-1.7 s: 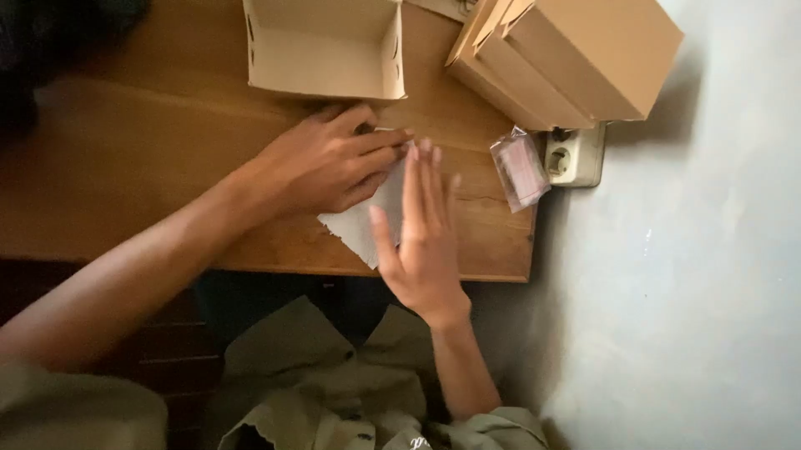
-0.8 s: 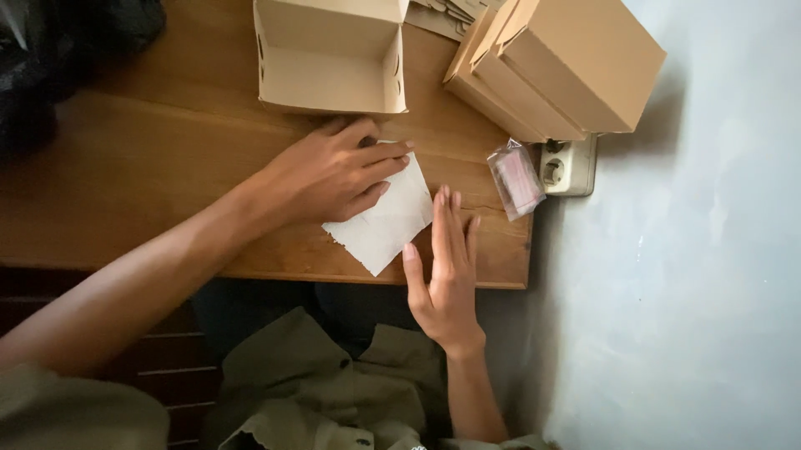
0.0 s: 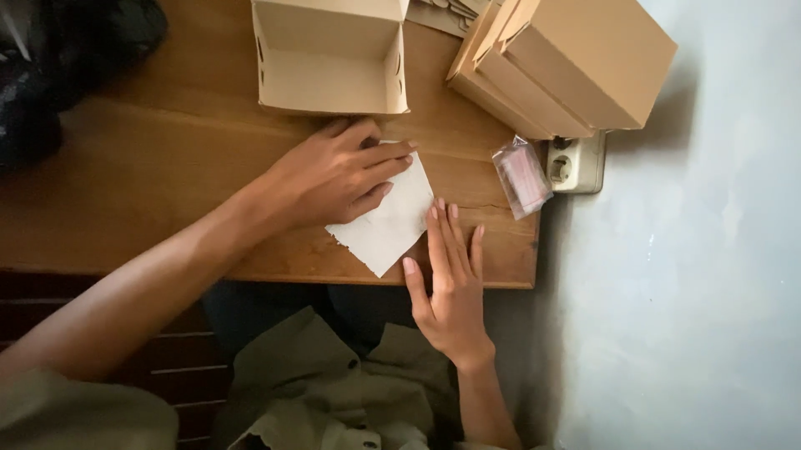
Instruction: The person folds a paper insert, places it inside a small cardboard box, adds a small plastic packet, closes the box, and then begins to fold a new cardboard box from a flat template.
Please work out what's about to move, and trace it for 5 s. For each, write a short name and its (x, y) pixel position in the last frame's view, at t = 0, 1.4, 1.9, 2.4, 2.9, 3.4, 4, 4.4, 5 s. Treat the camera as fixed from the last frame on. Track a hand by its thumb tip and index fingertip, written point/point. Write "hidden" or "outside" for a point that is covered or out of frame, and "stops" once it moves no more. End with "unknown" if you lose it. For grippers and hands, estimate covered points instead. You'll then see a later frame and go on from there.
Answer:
white tissue paper strip: (383, 205) (382, 200) (385, 199) (404, 190) (411, 183) (375, 184) (397, 177) (413, 190) (419, 203)
left hand: (387, 185)/(405, 165) (337, 190)/(328, 153) (343, 186)/(349, 157) (330, 183)/(315, 148) (317, 189)/(315, 181) (295, 168)/(272, 127) (366, 199)/(367, 198) (425, 232)/(429, 237) (425, 260)/(435, 260)
right hand: (407, 258)/(430, 210) (378, 257)/(372, 244) (391, 244)/(387, 241) (473, 219)/(472, 211) (496, 207)/(497, 200) (481, 214)/(475, 203) (471, 230)/(444, 207) (484, 224)/(457, 201) (480, 226)/(453, 199)

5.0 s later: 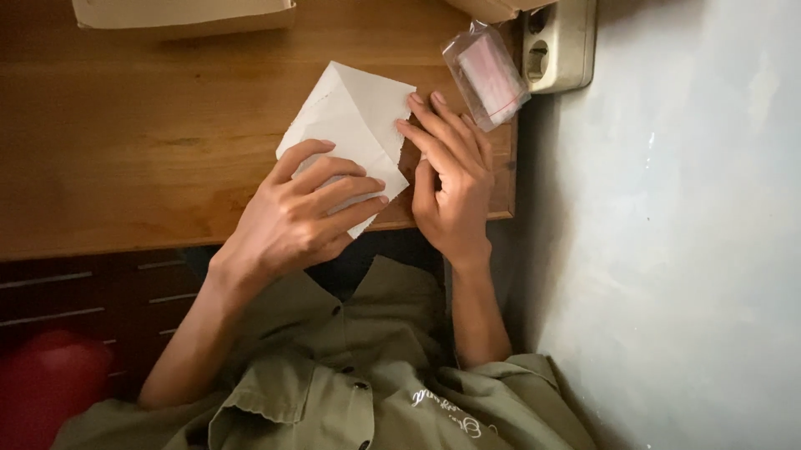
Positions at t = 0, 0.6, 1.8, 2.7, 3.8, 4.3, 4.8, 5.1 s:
white tissue paper strip: (350, 135) (348, 136) (345, 139) (338, 138) (325, 138) stops
left hand: (369, 203)/(379, 202) (375, 205)/(379, 202) (392, 229)/(372, 204) (313, 160)/(313, 75) (276, 148)/(301, 70) (258, 138)/(302, 75) (260, 144)/(300, 42) (264, 143)/(294, 42)
right hand: (433, 153)/(395, 124) (427, 150)/(393, 125) (382, 158)/(392, 126) (378, 157)/(388, 127) (297, 153)/(282, 117) (287, 162)/(270, 131) (291, 167)/(269, 132) (300, 143)/(287, 102)

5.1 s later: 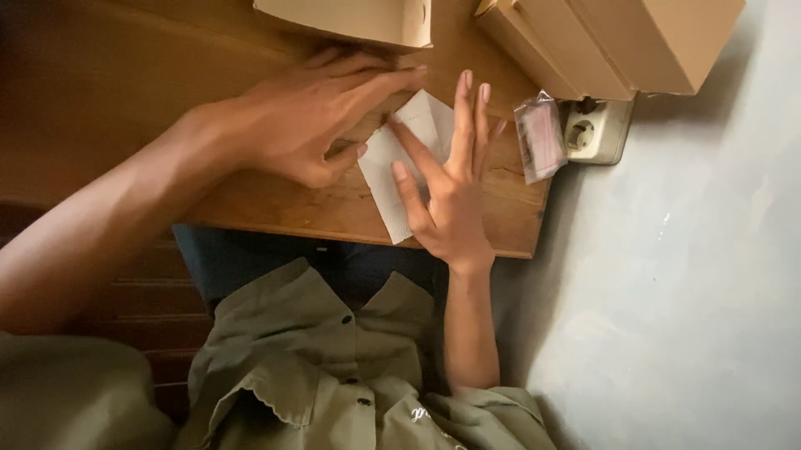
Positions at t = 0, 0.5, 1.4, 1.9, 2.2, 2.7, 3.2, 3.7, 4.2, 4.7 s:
white tissue paper strip: (417, 156) (413, 158) (416, 159) (411, 163) (425, 159) (435, 152) (411, 154) (386, 143) (371, 131) (361, 153)
left hand: (358, 150)/(421, 74) (354, 154)/(422, 72) (365, 151)/(416, 87) (356, 205)/(346, 180) (424, 241)/(424, 197) (396, 195)/(409, 181) (377, 189)/(379, 177) (309, 133)/(294, 90) (410, 211)/(421, 148) (436, 230)/(436, 153)
right hand: (399, 159)/(387, 120) (401, 150)/(403, 100) (412, 143)/(413, 96) (415, 150)/(424, 96) (499, 171)/(494, 147) (478, 161)/(501, 137) (468, 154)/(470, 151) (466, 152)/(489, 134) (456, 157)/(477, 130) (470, 165)/(493, 141)

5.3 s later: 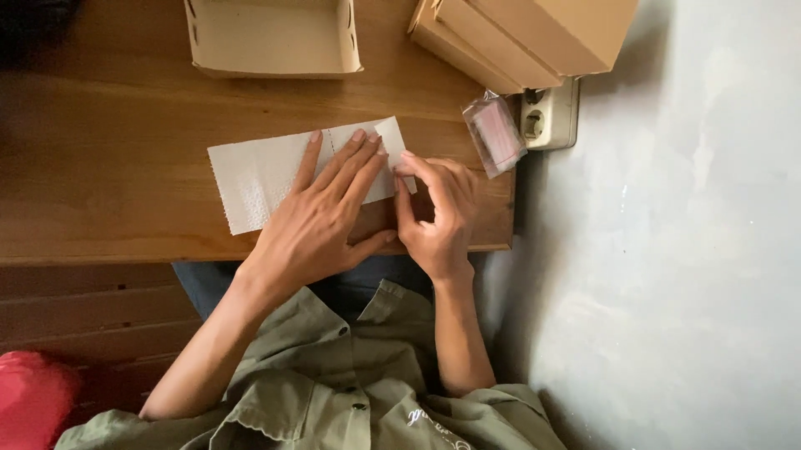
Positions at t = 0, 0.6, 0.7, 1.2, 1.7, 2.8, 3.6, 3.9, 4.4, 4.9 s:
left hand: (398, 232)/(384, 151) (400, 235)/(385, 135) (398, 235)/(389, 138) (404, 234)/(380, 141) (403, 231)/(380, 140) (390, 170)/(388, 120) (388, 174)/(385, 125) stops
right hand: (403, 176)/(402, 157) (397, 177)/(393, 149) (394, 178)/(390, 150) (402, 179)/(398, 147) (399, 134)/(409, 139) (390, 137)/(410, 132) (398, 176)/(404, 134) (405, 187)/(413, 130) (395, 137)/(426, 91) (405, 184)/(424, 129)

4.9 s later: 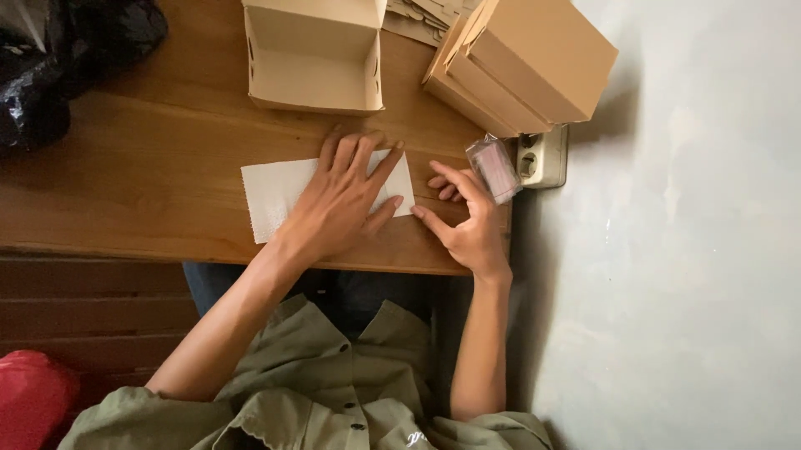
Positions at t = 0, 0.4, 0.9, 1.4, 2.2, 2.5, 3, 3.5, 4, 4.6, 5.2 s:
white tissue paper strip: (328, 194) (329, 195) (330, 194) (336, 190) (365, 195) (381, 196) (386, 213) (381, 214) (384, 200) stops
left hand: (399, 199)/(395, 157) (397, 200)/(397, 154) (397, 199)/(396, 156) (319, 202)/(324, 166) (347, 292)/(348, 252) (337, 276)/(352, 240) (342, 269)/(365, 253) (346, 264)/(356, 254) (358, 259)/(344, 261) (355, 247)/(348, 221) (367, 274)/(360, 244)
right hand: (412, 210)/(432, 163) (407, 173)/(438, 127) (405, 167)/(434, 136) (383, 220)/(378, 209) (372, 264)/(362, 250) (378, 281)/(381, 257) (402, 274)/(391, 273) (406, 270)/(401, 256) (403, 260)/(410, 268) (406, 246)/(419, 229) (403, 249)/(399, 246)

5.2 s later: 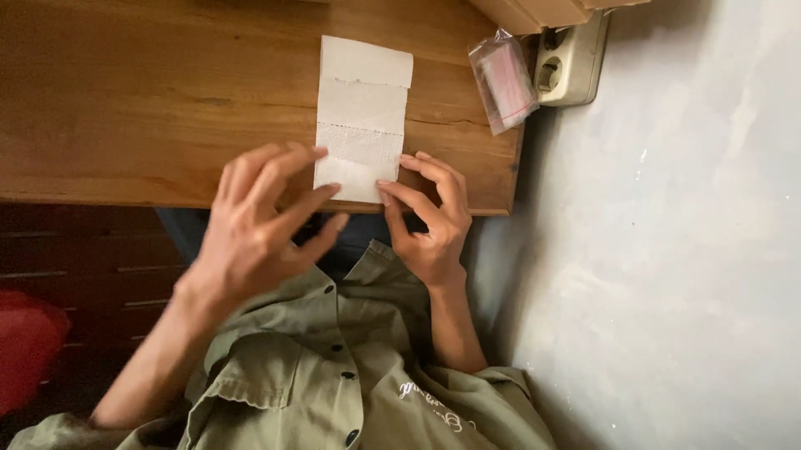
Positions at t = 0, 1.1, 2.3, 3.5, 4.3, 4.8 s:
left hand: (344, 217)/(333, 182) (367, 246)/(372, 190) (374, 161)/(379, 103) (378, 168)/(396, 95) (374, 172)/(390, 82) (367, 235)/(361, 192)
right hand: (387, 187)/(381, 184) (364, 239)/(372, 189) (379, 139)/(386, 87) (405, 130)/(399, 98) (397, 113)/(400, 59) (395, 109)/(397, 57)

